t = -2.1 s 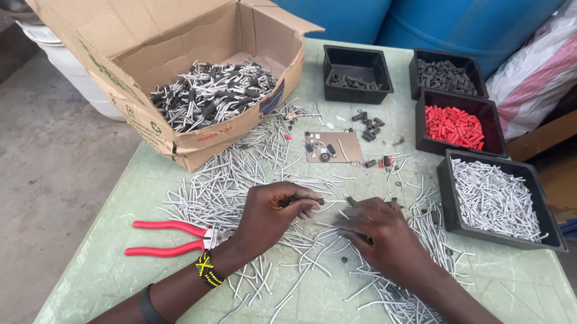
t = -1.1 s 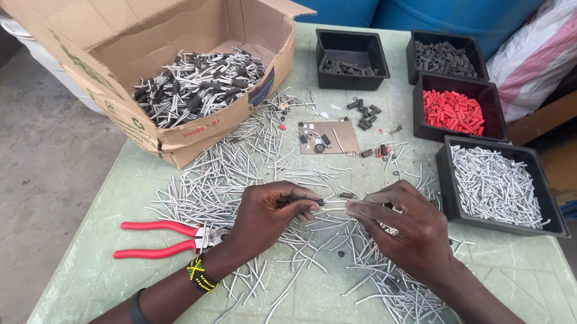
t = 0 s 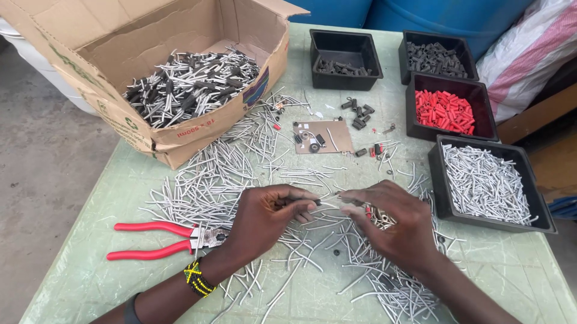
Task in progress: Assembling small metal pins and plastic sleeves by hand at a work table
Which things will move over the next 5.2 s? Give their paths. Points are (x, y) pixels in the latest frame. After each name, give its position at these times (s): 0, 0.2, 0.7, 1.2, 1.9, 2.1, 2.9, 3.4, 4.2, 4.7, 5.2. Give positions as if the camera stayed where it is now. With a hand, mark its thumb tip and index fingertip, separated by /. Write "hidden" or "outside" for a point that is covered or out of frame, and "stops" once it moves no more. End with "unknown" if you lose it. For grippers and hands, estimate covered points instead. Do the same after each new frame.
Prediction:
black sleeve with metal pins: (313, 202) (306, 194) (313, 201) (321, 215) (322, 215) (327, 214) (328, 216) (464, 152) (424, 141) (237, 101) hidden
thin metal pin: hidden hidden (332, 203) (333, 216) hidden hidden hidden hidden hidden hidden hidden
left hand: (313, 204)/(316, 199) (306, 196)/(309, 191) (312, 204)/(315, 197) (325, 221)/(325, 210) (322, 215)/(324, 212) (325, 215)/(330, 212) (297, 227)/(337, 194) (297, 207)/(313, 195) (275, 207)/(303, 193) (280, 192)/(297, 185) (323, 204)/(328, 200)
right hand: (342, 215)/(344, 197) (340, 227)/(339, 219) (348, 212)/(345, 202) (336, 225)/(335, 221) (328, 237)/(330, 211) (334, 226)/(337, 214) (332, 226)/(334, 209) (470, 162)/(475, 153) (436, 153)/(437, 144) (235, 111)/(233, 91) (336, 246)/(327, 224)

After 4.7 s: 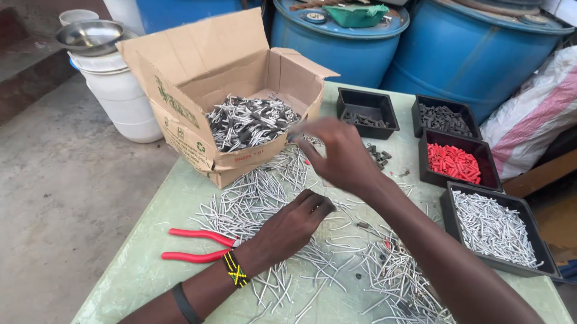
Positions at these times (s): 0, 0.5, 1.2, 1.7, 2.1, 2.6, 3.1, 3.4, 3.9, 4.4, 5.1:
black plastic tray: (367, 113) (367, 113) (367, 113) (367, 113) (367, 113) (364, 109) (364, 113) (370, 102) (369, 107) stops
black sleeve with metal pins: hidden hidden (352, 187) (337, 234) (336, 239) (337, 241) (337, 241) (338, 241) (328, 221) (337, 223) (351, 234)
pile of black plastic sleeves: (365, 121) (365, 121) (365, 121) (365, 121) (365, 121) (354, 117) (349, 140) (346, 146) stops
thin metal pin: hidden hidden (372, 227) (356, 235) hidden hidden hidden hidden hidden hidden hidden
left hand: (315, 214)/(331, 209) (350, 228)/(354, 225) (349, 189)/(353, 189) (332, 237)/(336, 230) (326, 241)/(331, 240) (321, 250)/(332, 240) (328, 245)/(331, 240) (329, 244)/(332, 239) (321, 224)/(326, 216) (333, 228)/(339, 218) (347, 238)/(354, 225)
right hand: (294, 144)/(294, 130) (360, 268)/(353, 247) (388, 240)/(389, 231) (370, 249)/(370, 242) (376, 112)/(383, 103) (386, 112)/(402, 106) (384, 118)/(397, 113) (391, 101)/(403, 101) (377, 209)/(369, 191) (392, 226)/(390, 222) (381, 248)/(386, 239)

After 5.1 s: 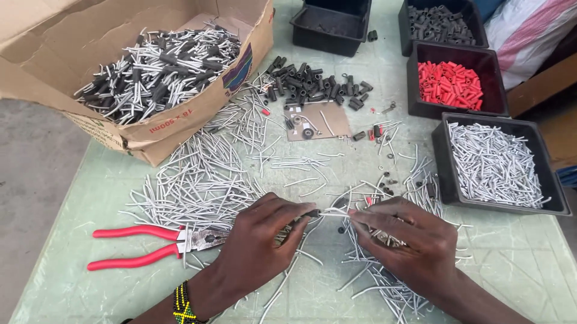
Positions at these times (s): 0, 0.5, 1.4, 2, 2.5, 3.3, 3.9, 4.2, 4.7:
black sleeve with metal pins: (312, 213) (315, 221) (314, 217) (328, 239) (298, 196) (320, 222) (328, 235) (325, 225) (330, 238)
small bunch of metal pins: (334, 212) (333, 229) (335, 213) hidden hidden hidden hidden hidden hidden
left hand: (308, 219)/(314, 203) (314, 226)/(316, 218) (311, 220)/(315, 216) (325, 245)/(331, 234) (293, 201)/(298, 196) (315, 224)/(318, 233) (324, 238)/(329, 234) (317, 227)/(328, 222) (325, 240)/(337, 235)
right hand: (350, 227)/(356, 217) (356, 238)/(350, 233) (370, 223)/(351, 217) (348, 243)/(346, 234) (343, 249)/(334, 221) (347, 226)/(342, 225) (342, 249)/(345, 234) (354, 233)/(350, 225) (354, 241)/(359, 229)

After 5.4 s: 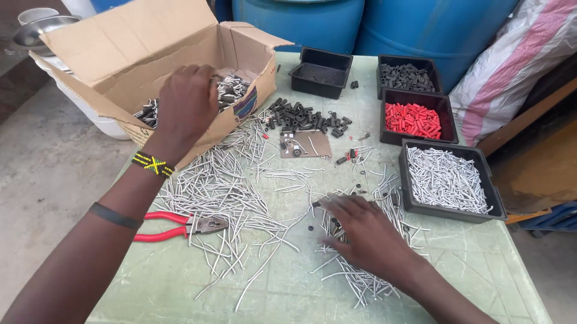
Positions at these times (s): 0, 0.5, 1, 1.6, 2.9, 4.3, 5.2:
black sleeve with metal pins: hidden hidden hidden (271, 185) (283, 193) (291, 205) (293, 207)
left hand: (213, 80)/(212, 80) (285, 138)/(303, 120) (292, 125)/(300, 117) (268, 189)/(273, 182) (281, 197)/(287, 189) (284, 205)/(295, 199) (287, 207)/(298, 205)
right hand: (321, 241)/(322, 201) (340, 219)/(334, 205) (342, 190)/(344, 178) (287, 231)/(279, 226) (332, 202)/(325, 190) (320, 210)/(317, 206) (322, 208)/(320, 205)

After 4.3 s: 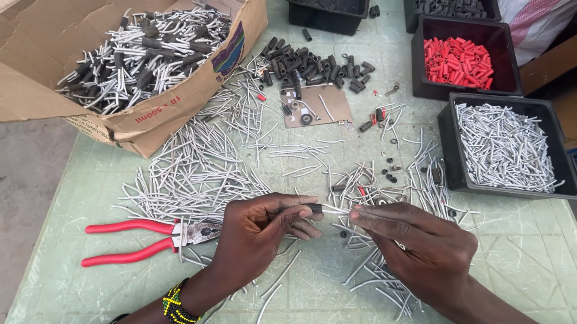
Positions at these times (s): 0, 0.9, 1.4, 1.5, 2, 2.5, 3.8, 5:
black sleeve with metal pins: (313, 208) (315, 210) (319, 215) (318, 215) (322, 216) (325, 219) (310, 202) (322, 216)
left hand: (305, 210)/(317, 198) (309, 213)/(321, 205) (311, 217)/(322, 209) (312, 215)/(321, 209) (316, 220)/(326, 209) (317, 222)/(323, 213) (307, 205)/(310, 198) (318, 221)/(327, 208)
right hand: (360, 221)/(357, 218) (363, 217)/(360, 214) (349, 225)/(345, 211) (353, 225)/(343, 215) (348, 219)/(344, 212) (351, 229)/(337, 198) (379, 205)/(357, 204) (356, 222)/(356, 220)

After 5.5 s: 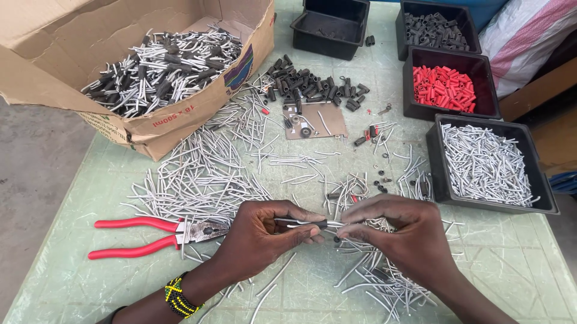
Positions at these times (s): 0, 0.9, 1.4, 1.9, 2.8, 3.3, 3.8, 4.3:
left hand: (318, 234)/(322, 220) (315, 229)/(327, 220) (317, 227)/(321, 219) (313, 230)/(314, 226) (159, 87)/(162, 54) (277, 113)/(299, 97) (269, 95)/(286, 90) (300, 128)/(302, 121)
right hand: (340, 235)/(341, 224) (336, 233)/(336, 221) (336, 229)/(329, 216) (330, 239)/(328, 227) (345, 244)/(336, 232) (376, 242)/(360, 222) (382, 214)/(373, 207) (368, 231)/(360, 217)

